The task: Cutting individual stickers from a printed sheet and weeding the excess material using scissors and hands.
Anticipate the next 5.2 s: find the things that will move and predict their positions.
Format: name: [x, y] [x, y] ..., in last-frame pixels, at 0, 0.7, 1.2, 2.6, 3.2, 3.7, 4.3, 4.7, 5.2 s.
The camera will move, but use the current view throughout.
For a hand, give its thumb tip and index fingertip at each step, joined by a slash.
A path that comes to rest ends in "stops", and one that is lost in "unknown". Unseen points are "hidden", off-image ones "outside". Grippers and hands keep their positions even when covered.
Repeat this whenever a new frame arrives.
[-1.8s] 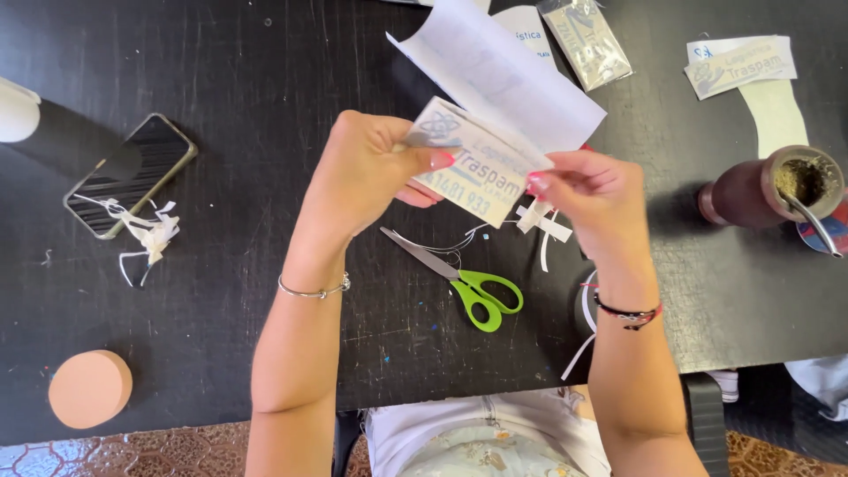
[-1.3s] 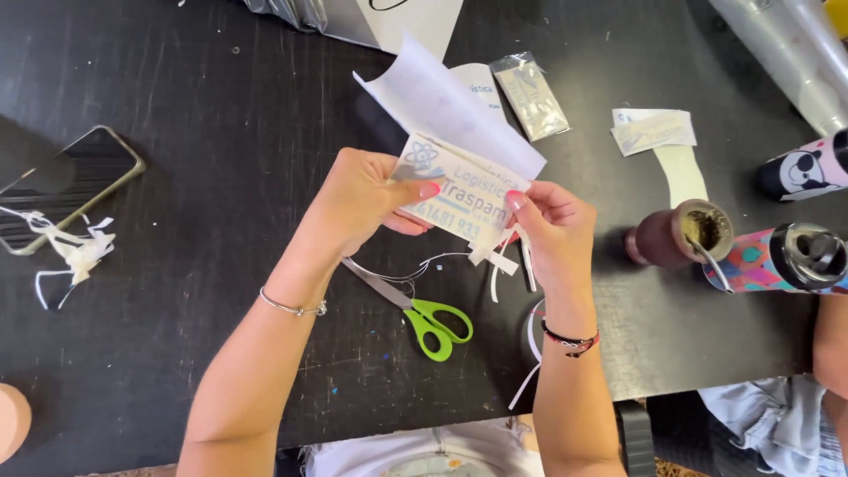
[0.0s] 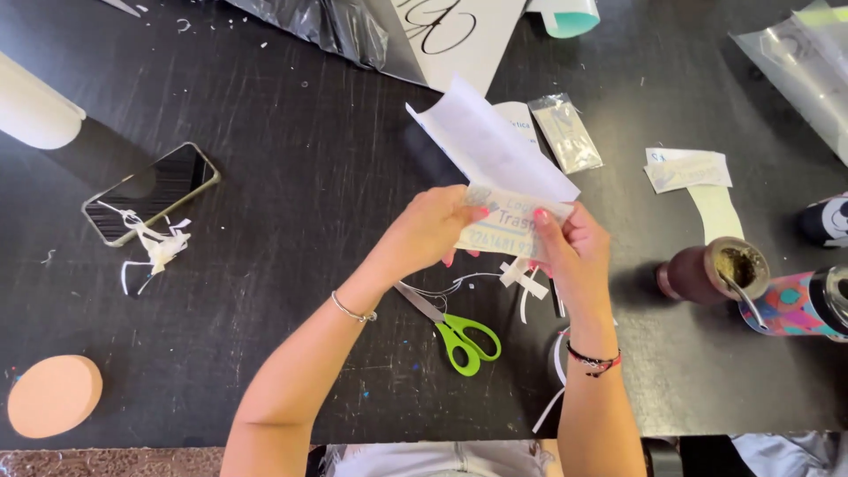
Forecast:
stack of cut printed stickers: [510, 223] [658, 166] [648, 171] [419, 354] [437, 407] [435, 377] [443, 368] [460, 371] [470, 351]
clear plastic bag of stickers: [566, 133] [558, 135] [645, 16] [336, 336] stops
left hand: [478, 208]/[479, 216] [547, 110]/[547, 88] [596, 30]/[587, 34] [371, 307]/[413, 284] [409, 352]/[427, 353] [390, 342]/[402, 328] [414, 338]/[395, 314] [433, 364]/[444, 368] [385, 331]/[384, 325]
right hand: [545, 209]/[544, 215] [657, 196]/[660, 192] [657, 203]/[655, 195] [438, 370]/[450, 349] [418, 469]/[442, 365] [478, 407]/[467, 353] [460, 389]/[463, 339] [443, 416]/[474, 330] [476, 377]/[478, 323]

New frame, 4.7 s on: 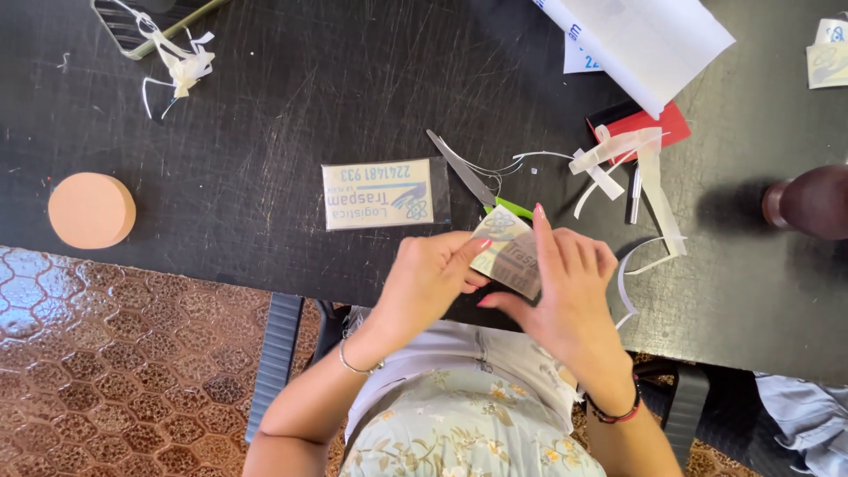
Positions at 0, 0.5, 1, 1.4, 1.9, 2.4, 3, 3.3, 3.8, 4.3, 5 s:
stack of cut printed stickers: [511, 253] [526, 235] [511, 223] [513, 223] [502, 230] [461, 239] [464, 246] [468, 249] [476, 267] [489, 275] [490, 263]
clear plastic bag of stickers: [384, 193] [384, 193] [384, 193] [384, 193] [375, 199] [385, 212] [388, 222] [392, 225] [396, 229] [406, 234] [425, 242]
left hand: [483, 241]/[493, 248] [436, 197]/[434, 192] [440, 198]/[432, 195] [431, 212]/[417, 213] [423, 201]/[417, 208] [431, 215]/[417, 230] [432, 221]/[421, 238] [443, 231]/[430, 245] [447, 242]/[435, 256] [460, 250]/[448, 263] [423, 279]/[432, 209]
right hand: [483, 295]/[539, 212] [526, 264]/[544, 205] [506, 250]/[534, 188] [504, 250]/[535, 190] [491, 257]/[521, 199] [466, 252]/[471, 220] [470, 258]/[456, 233] [469, 259]/[456, 237] [463, 265]/[466, 229] [479, 242]/[480, 249] [485, 246]/[494, 234]

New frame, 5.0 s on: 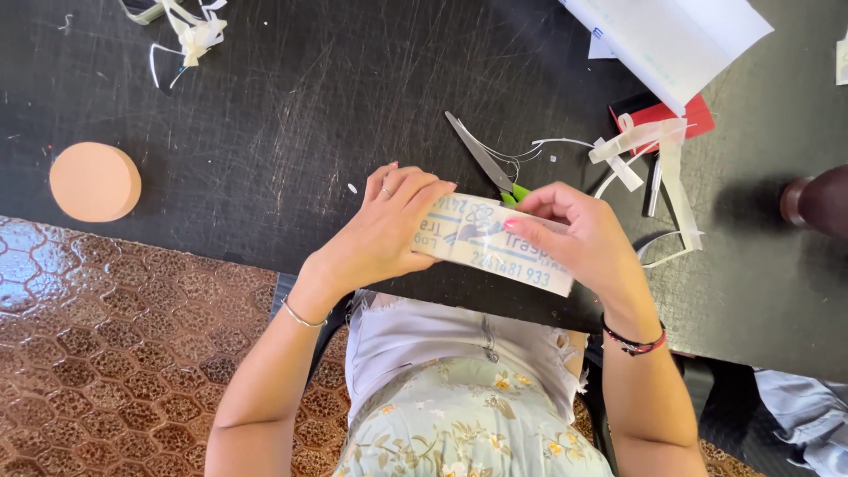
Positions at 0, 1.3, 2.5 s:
stack of cut printed stickers: [510, 249] [524, 218] hidden
clear plastic bag of stickers: [444, 225] [487, 213] [95, 65]
left hand: [438, 263]/[451, 191] [475, 254]/[494, 170] [167, 85]/[60, 78]
right hand: [507, 230]/[515, 219] [563, 214]/[572, 210] [652, 227]/[643, 213]

